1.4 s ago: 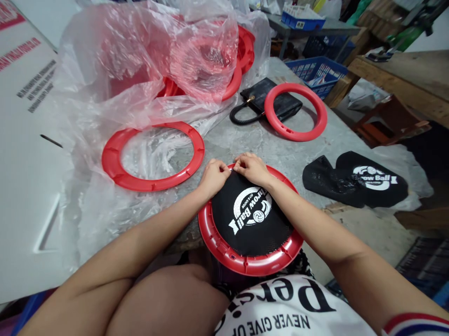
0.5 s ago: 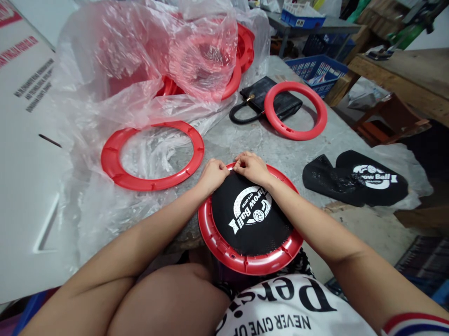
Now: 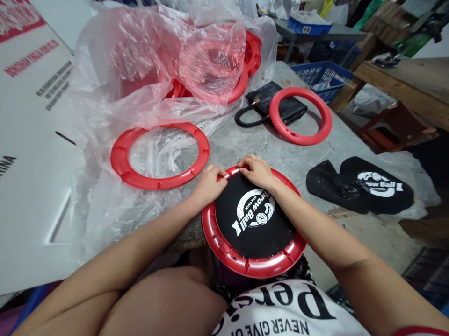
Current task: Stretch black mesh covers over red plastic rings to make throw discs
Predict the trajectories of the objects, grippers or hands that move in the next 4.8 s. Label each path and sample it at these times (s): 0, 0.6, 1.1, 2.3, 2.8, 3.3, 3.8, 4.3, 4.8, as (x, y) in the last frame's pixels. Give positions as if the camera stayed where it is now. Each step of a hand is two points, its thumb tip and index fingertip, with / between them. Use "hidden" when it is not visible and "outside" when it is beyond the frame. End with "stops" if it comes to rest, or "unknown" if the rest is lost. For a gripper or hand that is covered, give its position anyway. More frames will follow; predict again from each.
red plastic ring with black mesh cover: (254, 221) (244, 226) (243, 227) (243, 228) (250, 226) stops
left hand: (223, 179)/(227, 178) (232, 177)/(235, 178) (233, 175)/(234, 178) (231, 173)/(232, 176) (225, 169)/(232, 167) (245, 174)/(246, 176) (243, 171)/(244, 174) stops
right hand: (240, 169)/(238, 168) (243, 175)/(241, 176) (241, 174)/(241, 177) (243, 172)/(242, 177) (253, 173)/(251, 174) stops

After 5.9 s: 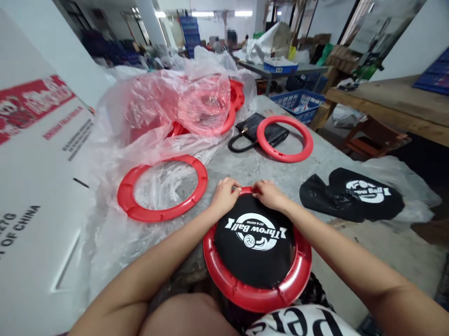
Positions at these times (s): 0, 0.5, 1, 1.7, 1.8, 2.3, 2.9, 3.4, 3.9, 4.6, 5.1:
left hand: (238, 189)/(241, 189) (237, 196)/(241, 195) (243, 204)/(240, 204) (242, 195)/(241, 197) (241, 194)/(241, 196) (240, 193)/(241, 196) (238, 192)/(239, 194) (238, 192)/(239, 194) (232, 201)/(234, 202) (230, 198)/(231, 201) (230, 197)/(231, 200)
right hand: (255, 194)/(253, 192) (254, 183)/(249, 179) (255, 182)/(250, 180) (251, 189)/(247, 189) (249, 191)/(248, 192) (248, 191)/(248, 194) (248, 191)/(248, 192) (249, 188)/(248, 192) (247, 187)/(246, 190) (239, 194)/(239, 197) (239, 193)/(240, 197)

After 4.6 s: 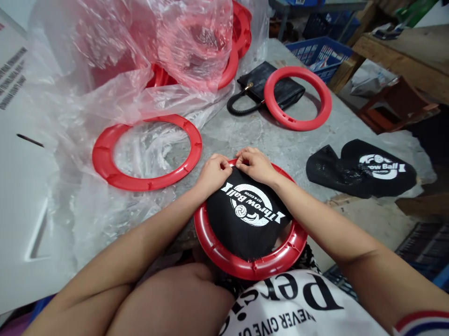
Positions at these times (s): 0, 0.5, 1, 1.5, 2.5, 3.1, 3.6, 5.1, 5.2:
left hand: (228, 168)/(228, 171) (227, 167)/(228, 170) (227, 167)/(228, 170) (226, 166)/(226, 169) (239, 163)/(241, 168) (240, 168)/(241, 169) (238, 166)/(240, 168) (244, 165)/(246, 166) (246, 164)/(248, 165)
right hand: (238, 164)/(238, 167) (238, 163)/(239, 167) (238, 163)/(238, 167) (238, 164)/(239, 167) (248, 164)/(246, 166) (249, 166)/(249, 168) (249, 165)/(250, 167) (266, 163)/(261, 158) (261, 161)/(257, 157)

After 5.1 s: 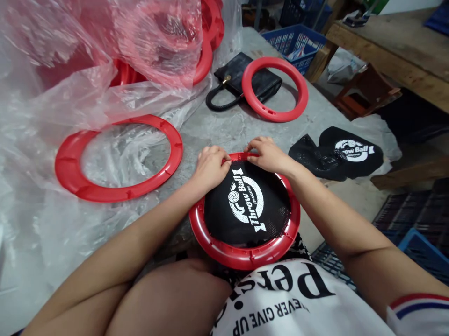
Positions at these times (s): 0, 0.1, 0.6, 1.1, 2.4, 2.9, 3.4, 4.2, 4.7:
red plastic ring with black mesh cover: (245, 211) (244, 210) (243, 211) (243, 211) (245, 215) (241, 209) (247, 200) (247, 207) (246, 208)
left hand: (227, 162)/(230, 163) (229, 161)/(231, 161) (230, 160)/(232, 164) (230, 161)/(231, 163) (228, 156)/(229, 160) (226, 154)/(228, 158) (219, 160)/(223, 160) (236, 155)/(238, 160) (236, 156)/(237, 160)
right hand: (248, 158)/(244, 153) (244, 156)/(240, 153) (240, 163)/(238, 163) (238, 162)/(238, 163) (239, 154)/(237, 157) (236, 152)/(234, 152) (255, 147)/(253, 148) (245, 153)/(245, 158) (245, 158)/(244, 159)

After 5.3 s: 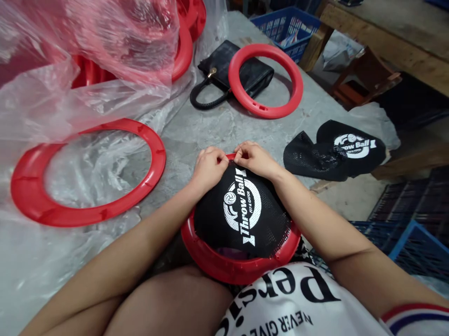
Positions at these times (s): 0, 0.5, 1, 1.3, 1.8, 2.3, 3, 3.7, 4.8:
left hand: (224, 161)/(227, 164) (224, 161)/(226, 166) (221, 152)/(227, 153) (210, 162)/(213, 163) (232, 184)/(232, 179) (233, 178)/(235, 176) (234, 166)/(232, 169) (230, 163)/(230, 167) (228, 164)/(228, 167)
right hand: (236, 160)/(237, 163) (238, 159)/(238, 162) (235, 163)/(234, 161) (240, 161)/(242, 164) (249, 152)/(249, 152) (242, 148)/(243, 151) (242, 160)/(247, 161) stops

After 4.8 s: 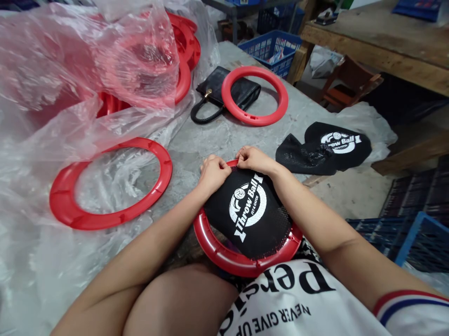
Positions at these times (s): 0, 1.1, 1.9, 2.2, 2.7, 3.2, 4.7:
right hand: (240, 166)/(242, 166) (239, 168)/(239, 168) (239, 168)/(240, 167) (239, 167)/(240, 168) (239, 166)/(238, 165) (240, 161)/(235, 160) (228, 167)/(231, 170)

